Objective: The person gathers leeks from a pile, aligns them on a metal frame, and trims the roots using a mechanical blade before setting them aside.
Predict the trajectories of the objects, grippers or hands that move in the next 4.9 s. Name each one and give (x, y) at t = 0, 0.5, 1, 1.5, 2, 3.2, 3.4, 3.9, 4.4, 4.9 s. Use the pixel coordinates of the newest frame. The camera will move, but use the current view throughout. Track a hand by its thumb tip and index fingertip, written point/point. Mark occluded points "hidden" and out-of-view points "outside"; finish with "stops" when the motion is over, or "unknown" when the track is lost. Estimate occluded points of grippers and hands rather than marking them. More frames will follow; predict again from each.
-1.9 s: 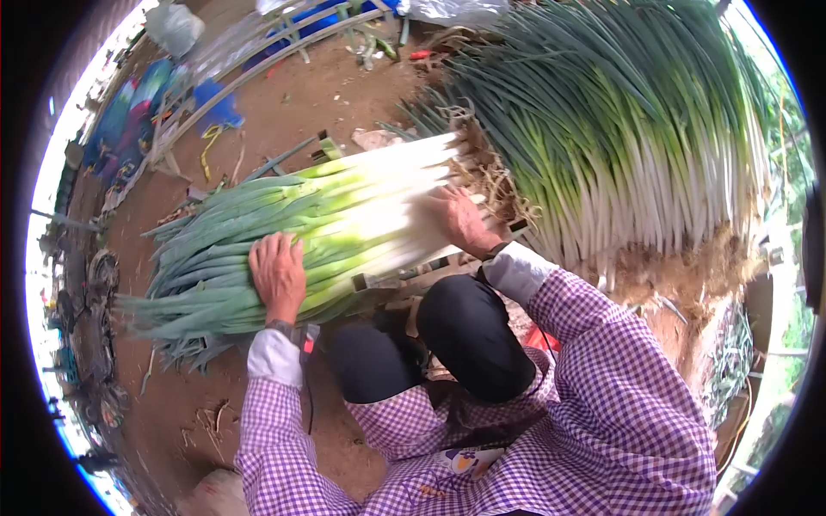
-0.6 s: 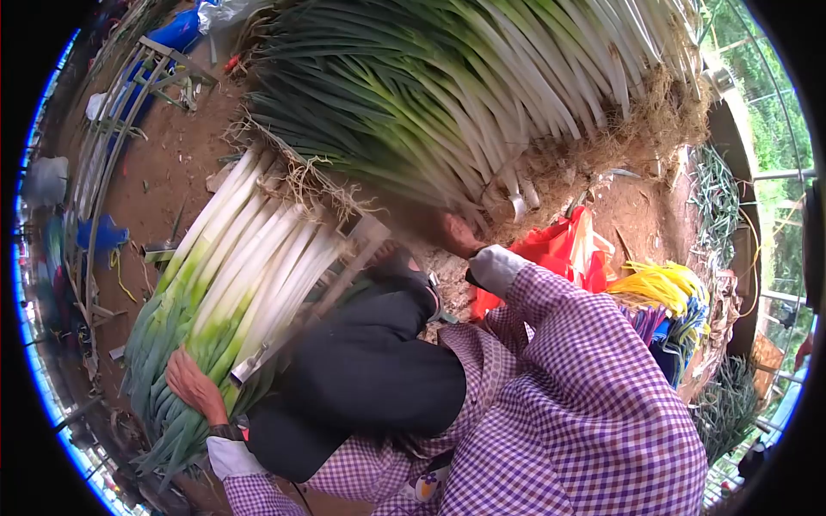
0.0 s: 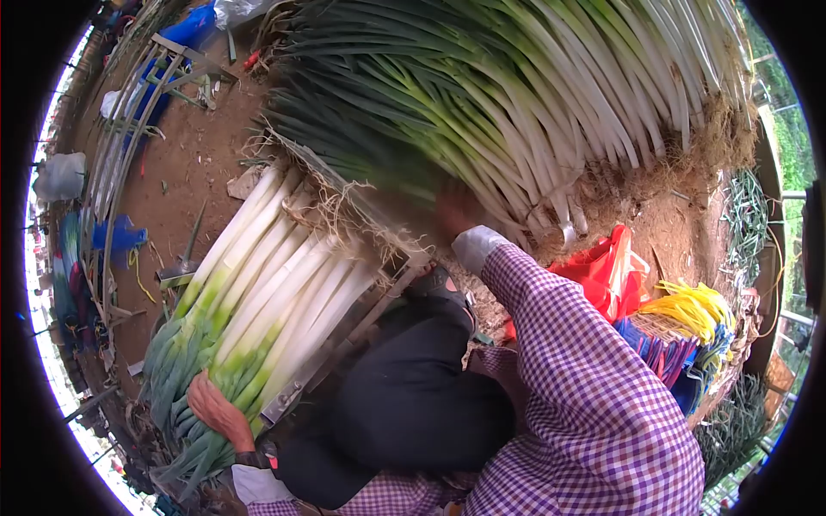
small bunch of leeks: (419, 206) (425, 214) (418, 220) (455, 240) (501, 202) (221, 325) (224, 321) (228, 306) (224, 307) (245, 329)
left hand: (209, 384)/(202, 373) (208, 385)/(202, 374) (209, 383)/(201, 372) (208, 382)/(199, 370) (208, 384)/(199, 376) (212, 388)/(200, 379) (213, 387)/(199, 377) (213, 383)/(201, 375) (212, 385)/(200, 376) (229, 385)/(211, 370)
right hand: (441, 201)/(447, 178) (430, 237)/(435, 205) (426, 239)/(411, 222) (464, 266)/(448, 249) (537, 295)/(511, 288) (235, 356)/(217, 320) (234, 353)/(217, 320) (233, 323)/(222, 299) (224, 305)/(217, 299) (259, 339)/(241, 326)

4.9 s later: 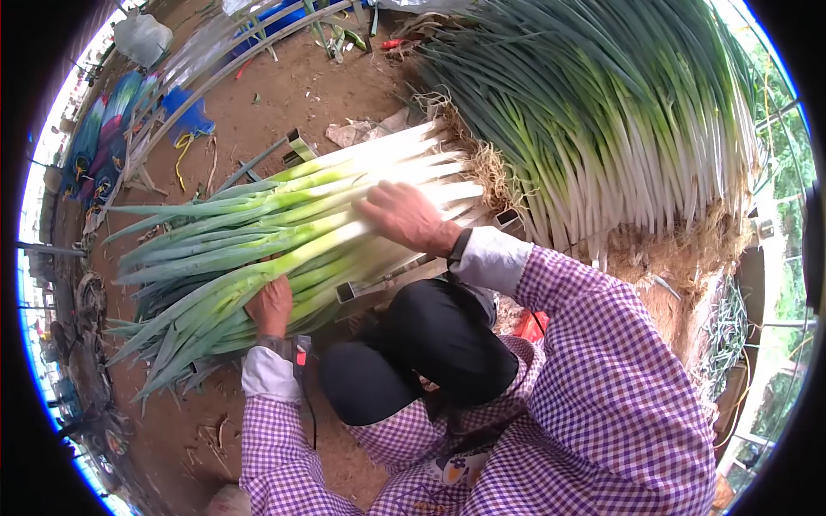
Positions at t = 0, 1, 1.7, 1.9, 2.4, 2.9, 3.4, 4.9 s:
small bunch of leeks: (336, 224) (294, 258) (296, 266) (303, 254) (343, 232) (343, 232) (343, 232) hidden
single leek: hidden hidden hidden hidden hidden hidden (551, 204) (505, 242)
left hand: (278, 270)/(269, 247) (265, 332)/(237, 305) (238, 311)/(208, 284) (270, 264)/(252, 248) (273, 264)/(259, 263) stops
right hand: (371, 226)/(364, 208) (391, 240)/(370, 223) (388, 247)/(371, 221) (390, 243)/(375, 216) (394, 242)/(383, 215) (410, 217)/(405, 176) (450, 244)/(448, 208) (514, 327)/(515, 330)

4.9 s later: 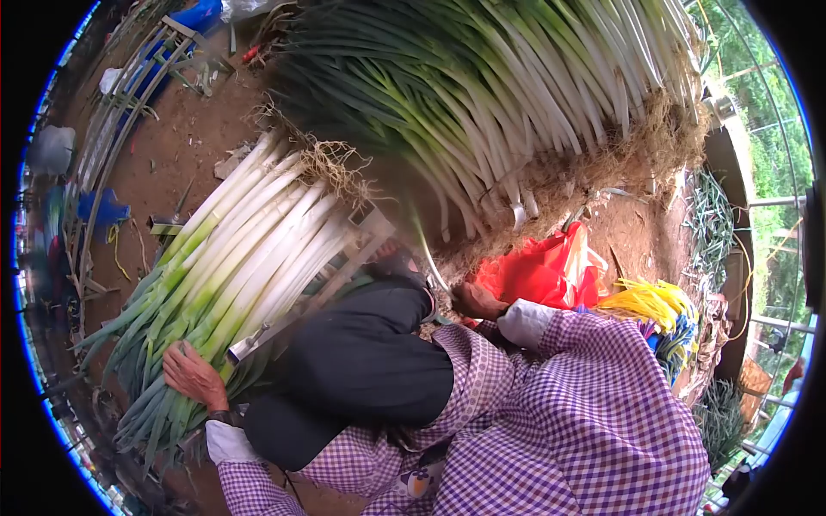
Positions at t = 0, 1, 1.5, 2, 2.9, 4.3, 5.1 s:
single leek: (412, 217) (464, 122) (61, 178) (199, 313) hidden hidden hidden
left hand: (184, 343)/(177, 345) (184, 345)/(177, 351) (184, 346)/(179, 353) (190, 354)/(174, 350) (194, 345)/(180, 330) stops
right hand: (452, 304)/(456, 305) (568, 198)/(545, 204) (166, 377)/(84, 320) (246, 261)/(236, 257) (290, 238)/(268, 230) (281, 249)/(285, 234) (289, 241)/(297, 225)

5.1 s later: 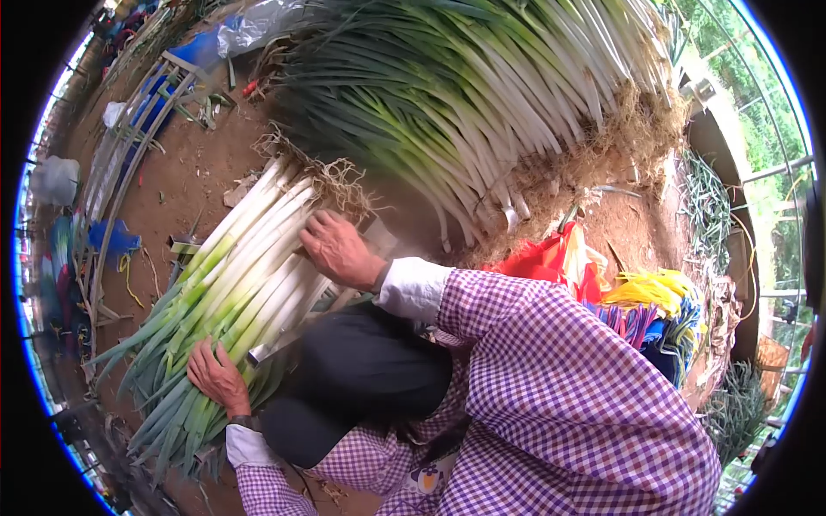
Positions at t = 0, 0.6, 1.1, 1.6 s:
single leek: (429, 196) (414, 191) (403, 188) (366, 142)
right hand: (301, 252)/(308, 238) (431, 235)/(431, 230) (415, 218)/(418, 210) (402, 165)/(399, 170)

